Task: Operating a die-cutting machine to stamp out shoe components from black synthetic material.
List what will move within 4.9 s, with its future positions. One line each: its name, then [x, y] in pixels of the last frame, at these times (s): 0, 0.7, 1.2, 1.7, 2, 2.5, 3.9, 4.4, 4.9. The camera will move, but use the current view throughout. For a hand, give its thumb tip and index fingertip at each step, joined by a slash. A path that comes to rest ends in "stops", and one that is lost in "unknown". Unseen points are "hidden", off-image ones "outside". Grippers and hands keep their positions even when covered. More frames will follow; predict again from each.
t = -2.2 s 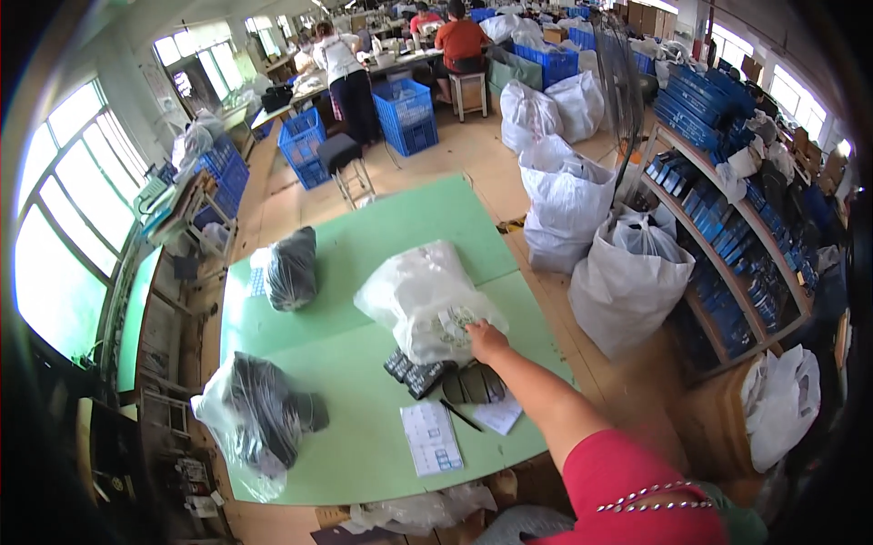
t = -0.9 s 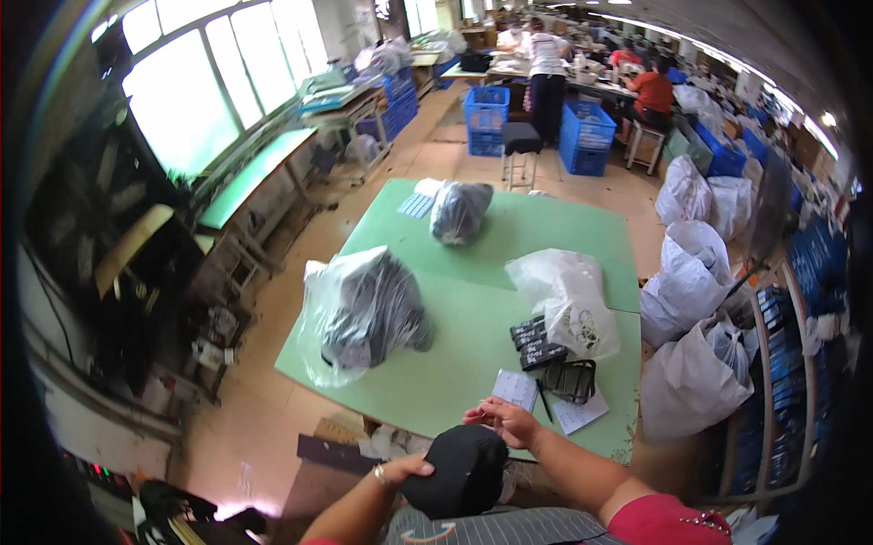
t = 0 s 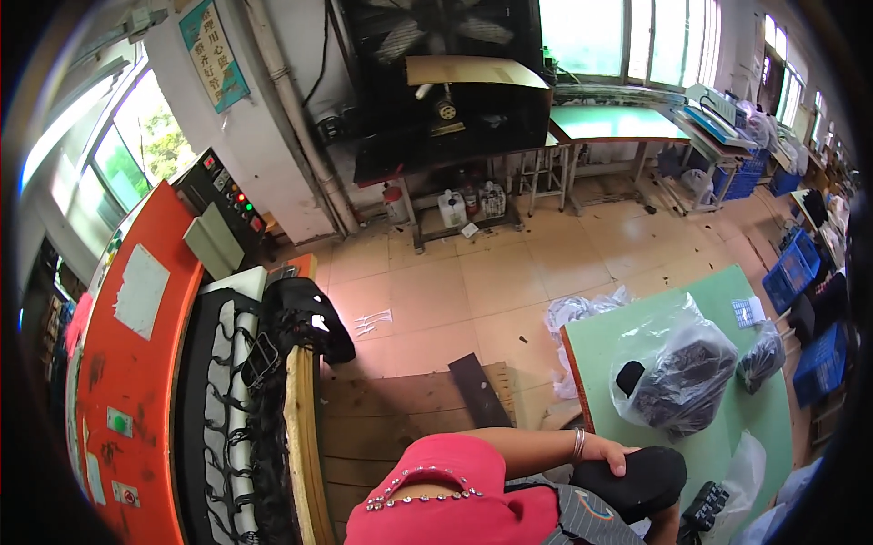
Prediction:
stack of black cut pieces: [633, 481] [659, 475] [658, 517] [680, 495] [690, 454] [656, 326] [739, 328] stops
clear plastic bag of black pieces: [678, 373] [678, 373] [678, 373] [678, 373] [678, 373] [678, 373] [692, 330] [735, 319] [721, 313]
thin white rubber band: hidden hidden hidden [691, 501] [692, 458] [665, 321] [742, 330] stops
left hand: [614, 475]/[651, 466] [640, 459]/[646, 450] [649, 504]/[653, 485] [640, 487]/[639, 461] [642, 445]/[642, 416] [618, 307]/[610, 303] [686, 259]/[682, 265] [743, 252]/[739, 259] [733, 234]/[728, 240]
right hand: [632, 481]/[631, 471] [672, 427]/[661, 424] [707, 527]/[698, 502] [673, 501]/[659, 493] [667, 434]/[645, 436] [652, 324]/[664, 310] [763, 358]/[758, 355] [789, 353]/[784, 353] [727, 446]/[722, 446]

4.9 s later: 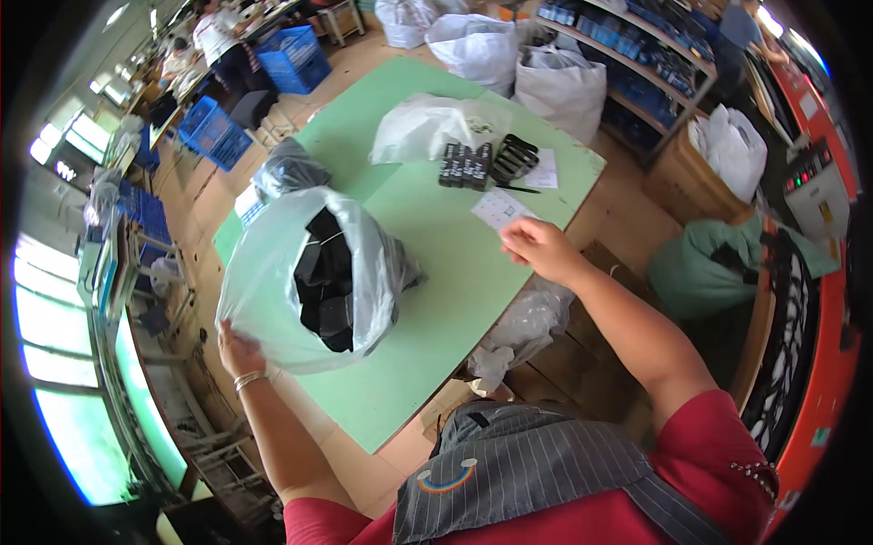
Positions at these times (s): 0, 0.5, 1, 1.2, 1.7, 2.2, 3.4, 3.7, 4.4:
clear plastic bag of black pieces: [316, 279] [332, 268] hidden hidden hidden hidden hidden hidden hidden
metal cutting die with crossbars: hidden hidden outside outside [647, 540] [646, 544] [646, 544] [646, 544] [756, 470]
black synthetic material sheet: [780, 334] [780, 334] [780, 334] [780, 334] [780, 334] [742, 484] [730, 465] [690, 402] [690, 402]
left hand: [223, 317]/[231, 321] [251, 308]/[229, 313] [715, 280]/[718, 259] [770, 368]/[775, 360] [786, 403]/[789, 399] [780, 411]/[784, 397] [766, 405]/[767, 396] [771, 392]/[773, 373] [782, 448]/[782, 454]
right hand: [508, 238]/[505, 242] [708, 393]/[704, 392] [702, 510]/[699, 506] outside outside outside outside outside [777, 472]/[775, 475]

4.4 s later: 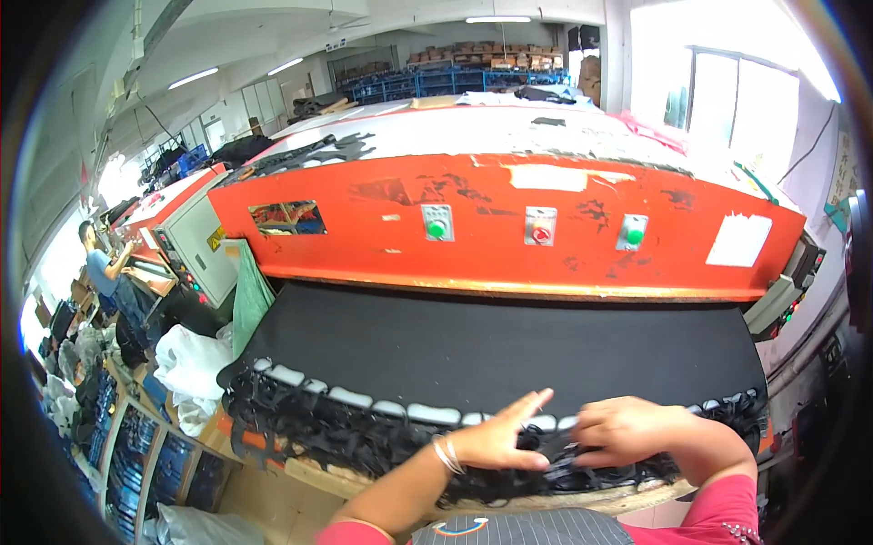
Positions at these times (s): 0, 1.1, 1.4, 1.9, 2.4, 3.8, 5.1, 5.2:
metal cutting die with crossbars: [573, 452] [313, 452] [346, 438] [309, 466] [224, 423] hidden [350, 355] [349, 354]
white foam block: hidden [540, 130] [438, 220] [274, 431] [202, 391] [202, 383] [473, 118] [475, 121]
left hand: [535, 465]/[540, 399] [257, 439]/[282, 419] [286, 424]/[315, 405] [270, 422]/[289, 411] [195, 386]/[210, 376] [192, 374]/[201, 362] [347, 380]/[347, 339] [347, 377]/[346, 336]
right hand: [584, 464]/[587, 447] [523, 153]/[534, 136] [491, 254]/[483, 250] [290, 466]/[277, 418] [209, 435]/[201, 389] [209, 417]/[202, 373] [476, 120]/[482, 112] [465, 126]/[486, 117]

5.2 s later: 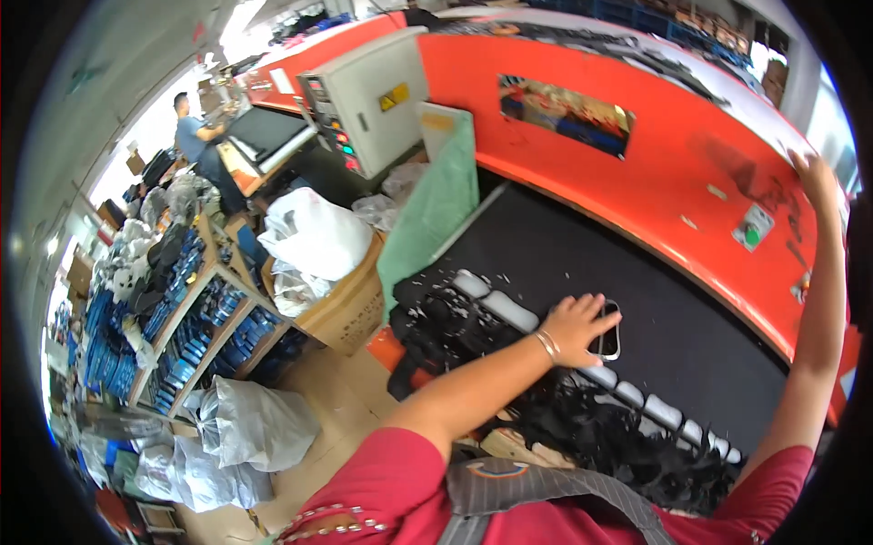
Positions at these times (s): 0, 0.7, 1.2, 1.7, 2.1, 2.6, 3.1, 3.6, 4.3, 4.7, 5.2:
metal cutting die with crossbars: [603, 331] [532, 262] [473, 219] [482, 225] [505, 205] [505, 205] [505, 205] [505, 205] [514, 189] [528, 193] [552, 215]
sliding press table with wooden edge: [544, 464] [544, 464] [544, 464] [544, 464] [544, 464] [544, 464] [625, 409] [605, 402] [558, 385] stops
left hand: [597, 361]/[616, 313] [454, 253]/[451, 240] [442, 244]/[441, 227] [449, 250]/[449, 235] [538, 245]/[537, 232] [757, 290]/[747, 293] [595, 365]/[583, 364] [582, 357]/[572, 360] [492, 216]/[489, 208] [507, 227]/[510, 208] [524, 233]/[530, 216]
right hand: [795, 154]/[805, 154] [553, 267]/[560, 267] [465, 253]/[488, 230] [474, 257]/[497, 240] [609, 282]/[637, 248] unknown

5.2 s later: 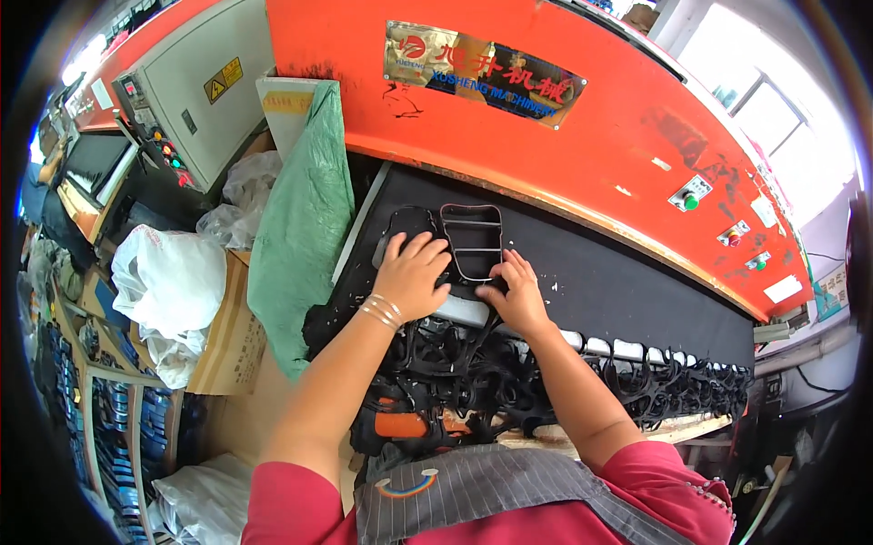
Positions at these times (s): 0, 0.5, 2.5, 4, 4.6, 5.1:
metal cutting die with crossbars: [472, 243] [475, 247] hidden hidden [556, 303] [565, 330]
sliding press table with wooden edge: [539, 441] [539, 441] [585, 364] hidden [535, 471] [535, 471]
left hand: [445, 286]/[446, 258] [432, 283]/[437, 262] [614, 368]/[601, 367] [514, 347]/[501, 327] [471, 363]/[463, 336] [482, 364]/[488, 350]
right hand: [476, 298]/[491, 273] [464, 294]/[484, 283] [691, 370]/[698, 345] [522, 376]/[489, 339] [553, 327]/[540, 278] [567, 367]/[585, 318]

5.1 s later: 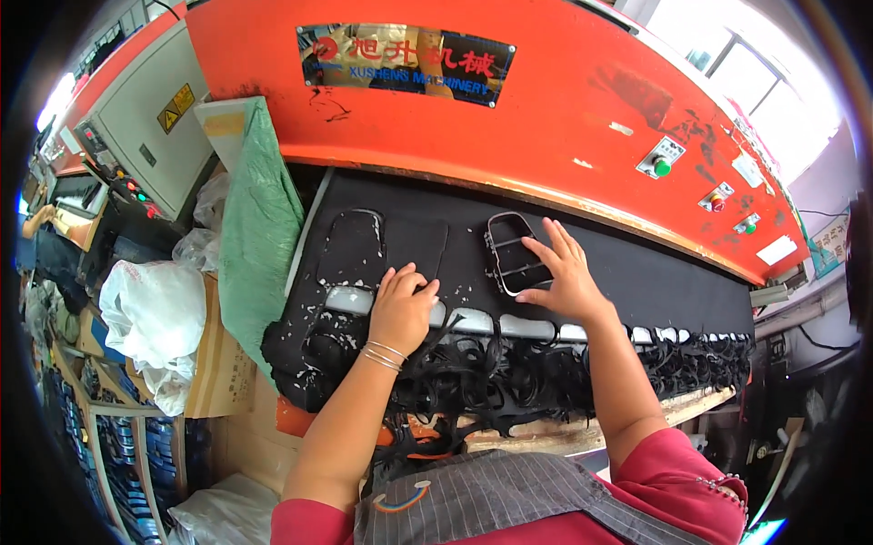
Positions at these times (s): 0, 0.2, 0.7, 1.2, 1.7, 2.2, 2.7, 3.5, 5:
metal cutting die with crossbars: [517, 253] [508, 252] [477, 261] [487, 290] [487, 290] [487, 290] [487, 290] [474, 286] [527, 318]
sliding press table with wooden edge: [525, 436] [525, 436] [525, 436] [525, 436] [525, 436] [545, 382] [545, 412] [526, 448] [526, 448]
left hand: [438, 297]/[442, 282] [437, 298]/[439, 284] [432, 296]/[439, 282] [462, 301]/[464, 278] [709, 273]/[697, 278] [560, 397]/[546, 400] [535, 436]/[523, 437] [437, 292]/[422, 273] [498, 348]/[497, 325]
right hand: [527, 291]/[536, 240] [507, 299]/[526, 265] [472, 309]/[500, 279] [600, 336]/[629, 291] [793, 268]/[795, 273] [797, 281]/[798, 269] [519, 322]/[521, 289] [439, 319]/[453, 306] [555, 370]/[572, 310]

